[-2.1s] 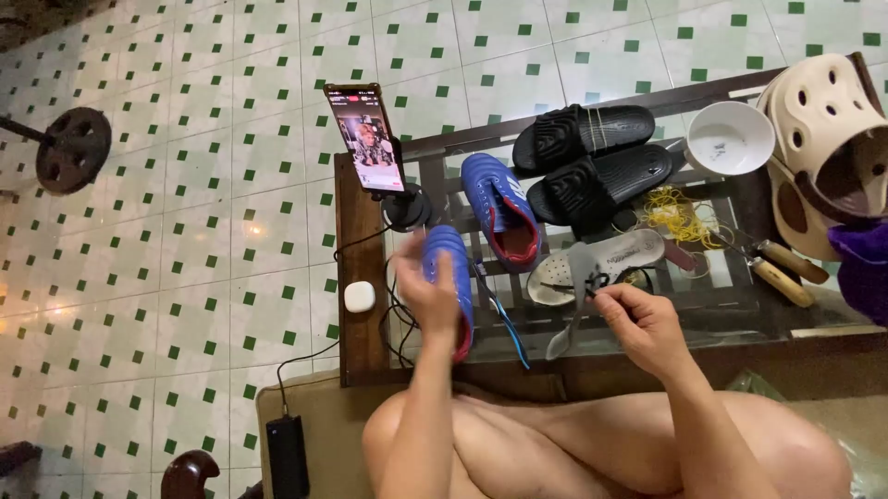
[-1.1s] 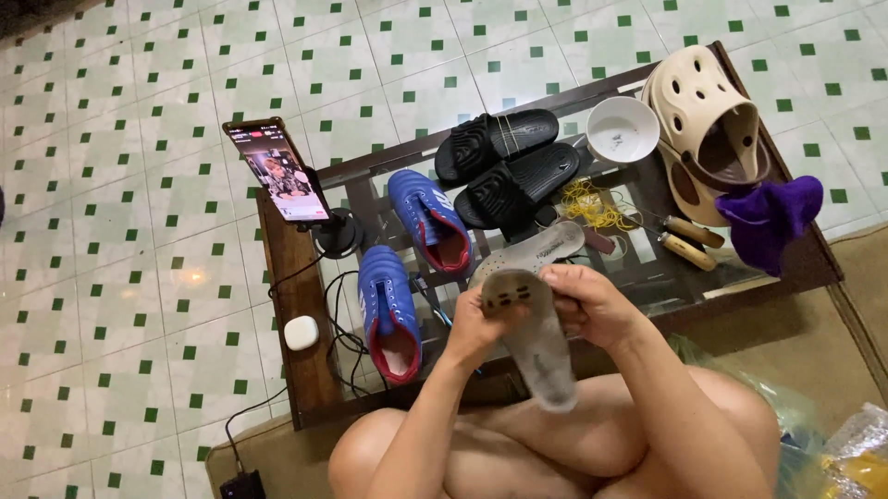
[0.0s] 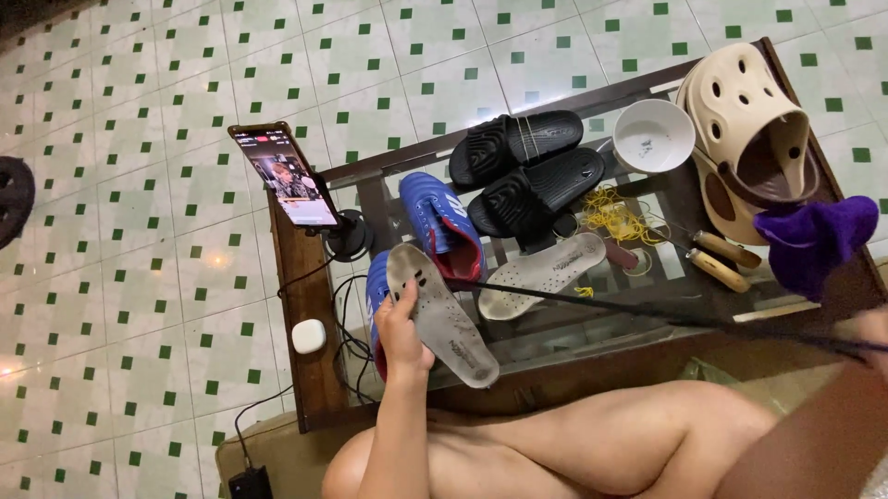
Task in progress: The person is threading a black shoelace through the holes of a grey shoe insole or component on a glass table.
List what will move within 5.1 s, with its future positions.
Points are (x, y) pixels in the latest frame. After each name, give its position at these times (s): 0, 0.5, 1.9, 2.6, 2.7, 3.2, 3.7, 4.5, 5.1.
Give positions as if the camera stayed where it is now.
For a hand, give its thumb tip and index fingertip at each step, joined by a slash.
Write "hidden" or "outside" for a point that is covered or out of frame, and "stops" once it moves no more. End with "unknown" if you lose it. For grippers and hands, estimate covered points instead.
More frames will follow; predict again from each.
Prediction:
grey perforated insole: (441, 316) (453, 326) (529, 376) (519, 354) (508, 335) (486, 331) (481, 334) (498, 350) (499, 346)
black shoelace: (652, 313) hidden (593, 310) (580, 309) (569, 309) (544, 318) (539, 316) (517, 319) (496, 311)
left hand: (406, 284)/(414, 276) (434, 299)/(446, 280) (530, 351)/(539, 341) (514, 329)/(521, 307) (501, 317)/(508, 303) (473, 307)/(474, 300) (465, 310)/(465, 295) (491, 309)/(486, 308) (501, 306)/(495, 308)

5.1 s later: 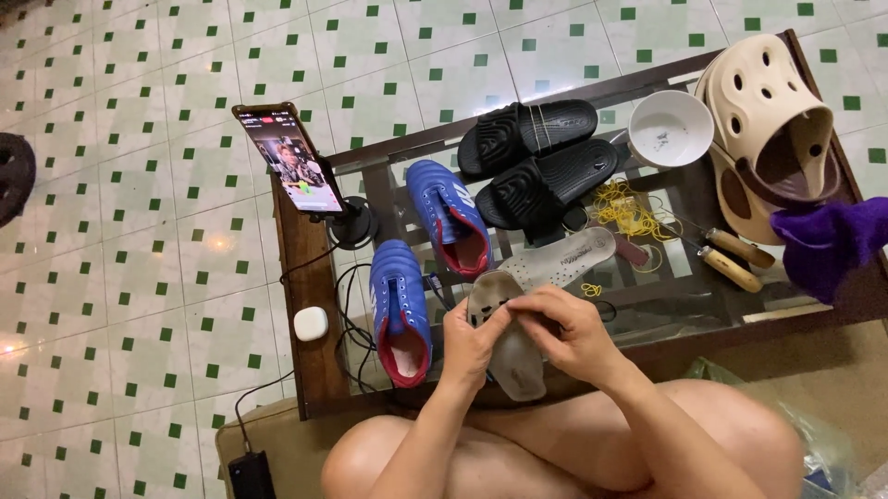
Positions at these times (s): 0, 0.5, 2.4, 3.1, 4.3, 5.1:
grey perforated insole: (509, 342) (511, 340) (480, 315) (505, 330) (503, 321) (512, 319)
black shoelace: (508, 308) (519, 308) (609, 391) (529, 318) (530, 313) (547, 307)
left hand: (512, 302)/(505, 304) (512, 299)/(507, 296) (479, 275)/(468, 272) (510, 304)/(508, 302) (506, 295)/(486, 293) (486, 290)/(493, 282)
right hand: (523, 316)/(508, 303) (546, 335)/(547, 351) (878, 470)/(835, 441) (518, 321)/(526, 311) (548, 320)/(539, 327) (534, 315)/(531, 311)

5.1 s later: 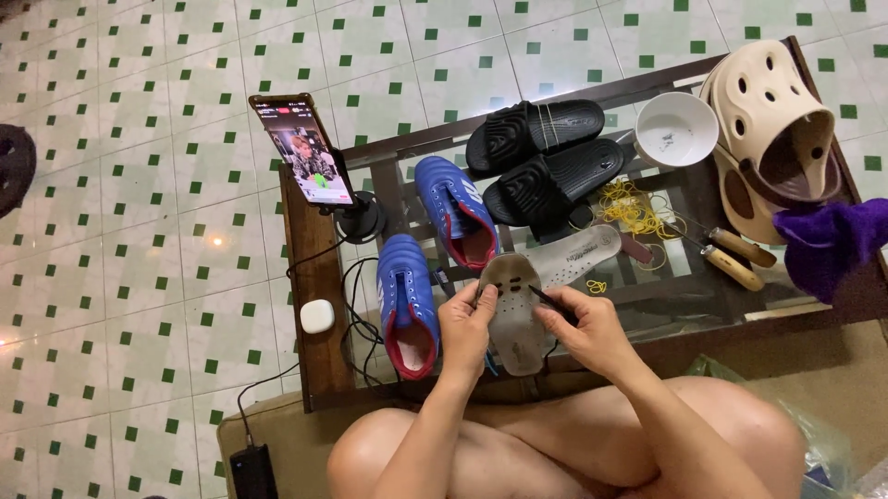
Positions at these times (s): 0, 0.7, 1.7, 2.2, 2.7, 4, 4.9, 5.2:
grey perforated insole: (515, 316) (522, 308) (504, 327) (482, 350) (514, 328) (506, 334) (489, 355) (492, 356)
black shoelace: (551, 304) (530, 312) (546, 332) (550, 385) (548, 325) (542, 319) (532, 337) (544, 344)
left hand: (490, 287)/(497, 279) (499, 293)/(498, 304) (504, 306)/(497, 299) (476, 318)/(484, 322) (514, 292)/(504, 289) (515, 301)/(508, 299) (525, 312)/(516, 323) (531, 318)/(517, 335)
right hand: (538, 312)/(535, 308) (550, 327)/(534, 321) (559, 342)/(568, 357) (557, 415)/(567, 419) (547, 316)/(544, 293) (541, 323)/(537, 316) (532, 319)/(528, 307) (550, 308)/(536, 308)

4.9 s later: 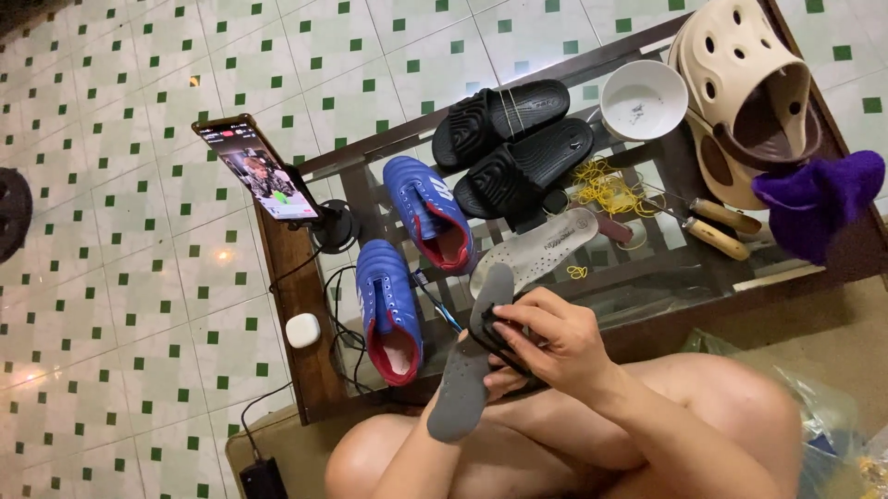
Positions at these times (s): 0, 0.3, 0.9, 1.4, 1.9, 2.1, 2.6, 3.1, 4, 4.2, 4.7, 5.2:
grey perforated insole: (468, 358) (471, 359) (484, 365) (515, 331) (502, 343) (495, 353) (509, 356) (507, 350) (522, 339) (521, 339) (494, 308) (485, 301)
black shoelace: (499, 340) (512, 346) (515, 344) (523, 338) (507, 345) (505, 356) (510, 362) (508, 356) (535, 298) (554, 288) (566, 289) (523, 310)
left hand: (501, 311)/(493, 323) (508, 316)/(495, 335) (519, 334)/(514, 315) (514, 343)/(503, 314) (494, 328)/(498, 308) (501, 334)/(509, 320) (506, 338)/(513, 331) (499, 335)/(506, 327) (500, 339)/(510, 329) (498, 341)/(507, 333) (482, 312)/(483, 302) (479, 316)/(481, 301)
right hand: (499, 321)/(493, 309) (515, 308)/(501, 310) (522, 326)/(518, 333) (519, 309)/(517, 310) (518, 309)/(508, 313) (516, 319)/(510, 327) (517, 326)/(518, 326) (522, 322)/(509, 322) (557, 264)/(554, 274) (597, 236)/(580, 241) (632, 242)/(641, 232) (516, 325)/(506, 300)

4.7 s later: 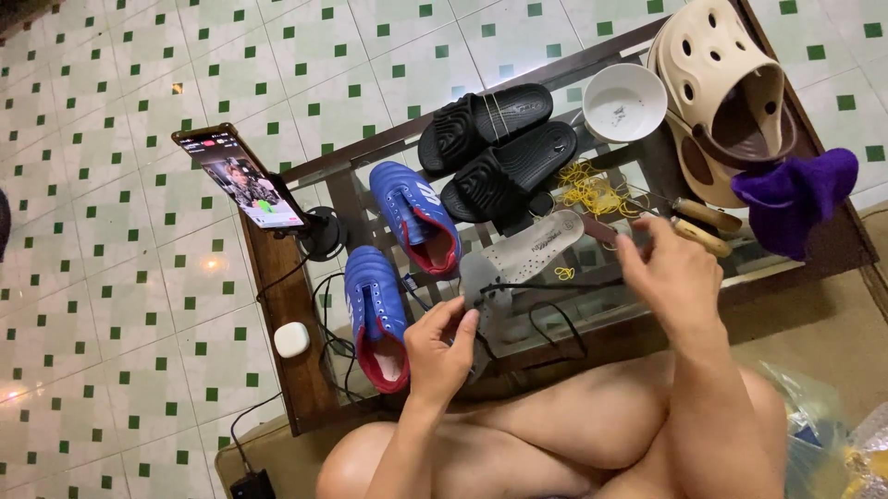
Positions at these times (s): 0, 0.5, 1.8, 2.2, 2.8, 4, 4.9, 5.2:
grey perforated insole: (487, 308) (478, 301) (443, 316) (432, 316) (432, 324) (476, 339) stops
black shoelace: (558, 288) (515, 309) hidden hidden hidden (516, 303) stops
left hand: (475, 311)/(475, 302) (472, 315)/(474, 300) (412, 284)/(407, 278) (403, 283)/(394, 276) (417, 289)/(411, 283) (468, 311)/(456, 298) (472, 316)/(462, 301) (481, 319)/(470, 302)
right hand: (621, 240)/(629, 230) (509, 324)/(498, 299) unknown

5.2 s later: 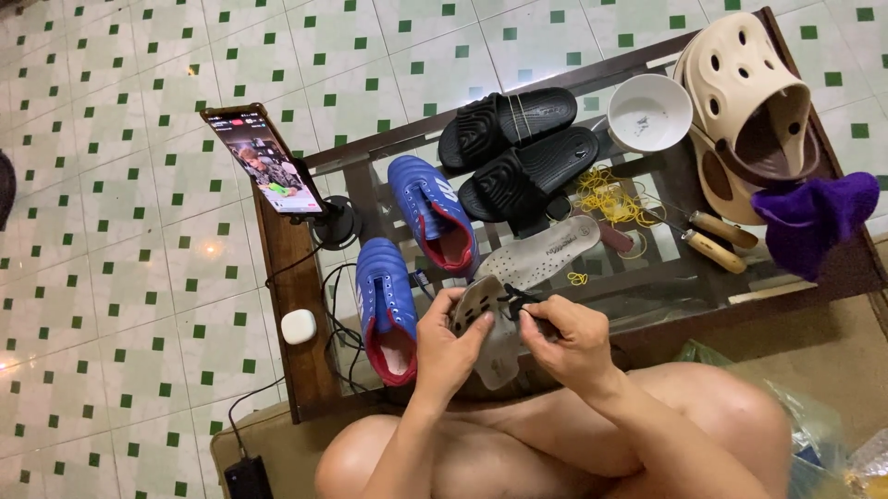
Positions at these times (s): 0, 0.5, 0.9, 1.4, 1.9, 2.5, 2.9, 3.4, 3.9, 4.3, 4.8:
grey perforated insole: (491, 333) (497, 339) (498, 342) (499, 343) (503, 340) (502, 346) (495, 338) (500, 337) (502, 340) (484, 355) (455, 347)
left hand: (492, 316)/(481, 298) (502, 317)/(489, 302) (503, 314)/(490, 302) (502, 316)/(489, 303) (508, 322)/(498, 308) (497, 319)/(488, 301) (490, 309)/(477, 290) (495, 305)/(484, 286) (503, 310)/(487, 289) (492, 326)/(473, 303) (449, 315)/(432, 300)
right hand: (521, 313)/(523, 312) (513, 314)/(515, 314) (516, 313)/(512, 304) (516, 312)/(511, 308) (524, 317)/(512, 321) (518, 314)/(512, 311) (542, 298)/(527, 295) (520, 316)/(508, 304) (506, 318)/(509, 322) (535, 302)/(537, 300) (595, 283)/(594, 281)

